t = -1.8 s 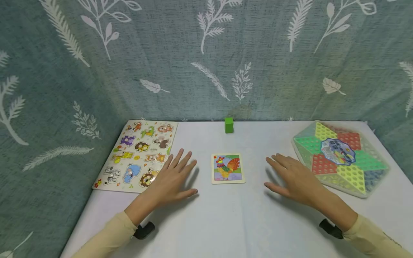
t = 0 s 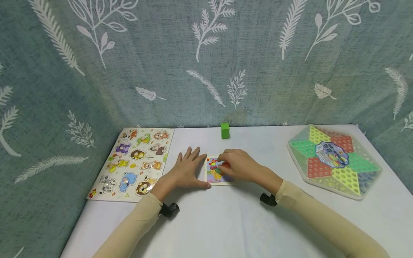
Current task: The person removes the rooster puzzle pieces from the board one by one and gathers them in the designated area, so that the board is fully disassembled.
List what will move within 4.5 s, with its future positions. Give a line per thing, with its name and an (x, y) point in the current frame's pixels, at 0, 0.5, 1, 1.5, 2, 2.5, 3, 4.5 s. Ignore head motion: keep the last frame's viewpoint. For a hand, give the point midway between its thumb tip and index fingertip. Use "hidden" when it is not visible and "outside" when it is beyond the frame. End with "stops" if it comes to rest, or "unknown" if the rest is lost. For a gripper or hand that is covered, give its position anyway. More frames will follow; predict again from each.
rooster head corner puzzle piece: (212, 162) (210, 159) (211, 159) (211, 157) (211, 157) (211, 157) (213, 156) (241, 151)
right hand: (213, 165) (206, 159) (204, 158) (203, 157) (203, 158) (203, 157) (204, 156) (232, 153)

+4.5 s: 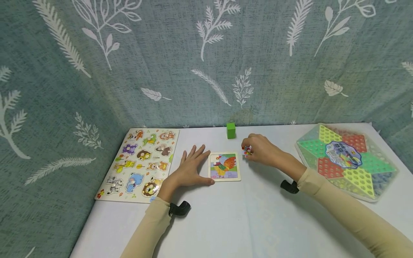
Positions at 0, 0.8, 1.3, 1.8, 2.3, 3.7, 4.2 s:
right hand: (238, 153) (241, 157) (242, 157) (241, 156) (242, 156) (239, 153) (223, 155)

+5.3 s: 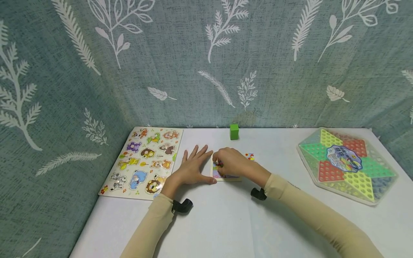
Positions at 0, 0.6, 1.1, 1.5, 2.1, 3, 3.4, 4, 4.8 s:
rooster chest edge puzzle piece: (217, 166) (217, 166) (218, 165) (218, 164) (223, 160) (246, 159) (251, 160) (253, 163) (252, 167)
right hand: (210, 165) (210, 165) (209, 165) (209, 164) (215, 161) (235, 160) (240, 160) (243, 165) (243, 169)

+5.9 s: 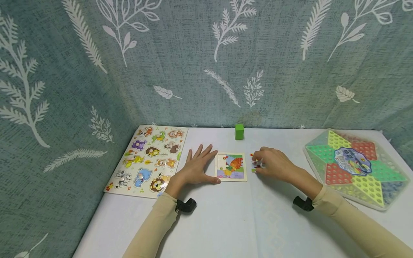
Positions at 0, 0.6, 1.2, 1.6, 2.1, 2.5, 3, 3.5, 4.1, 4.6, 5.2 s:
right hand: (248, 166) (238, 164) (223, 167) (218, 170) (215, 171) (215, 172) (215, 172) (215, 173) (213, 175) (213, 175) (217, 172)

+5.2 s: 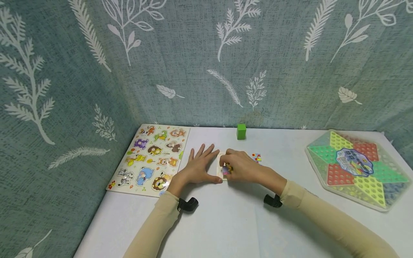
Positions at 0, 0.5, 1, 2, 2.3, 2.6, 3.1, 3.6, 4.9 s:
purple corner puzzle piece: (226, 171) (238, 171) (250, 171) (260, 180) stops
right hand: (219, 172) (229, 172) (241, 171) (251, 181) (250, 182) (251, 183) (250, 181) (245, 172) (222, 160)

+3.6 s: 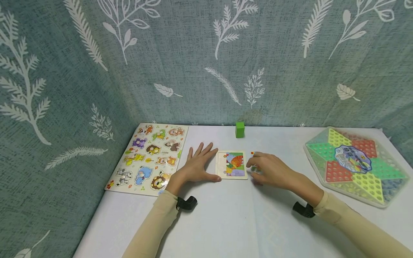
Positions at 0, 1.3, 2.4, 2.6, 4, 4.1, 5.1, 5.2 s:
blue and orange edge puzzle piece: (230, 156) (230, 157) (228, 156) (228, 156) (227, 155) (226, 155) (243, 152) (247, 152)
right hand: (243, 170) (220, 159) (219, 158) (219, 158) (220, 157) (220, 157) (233, 155) (236, 155)

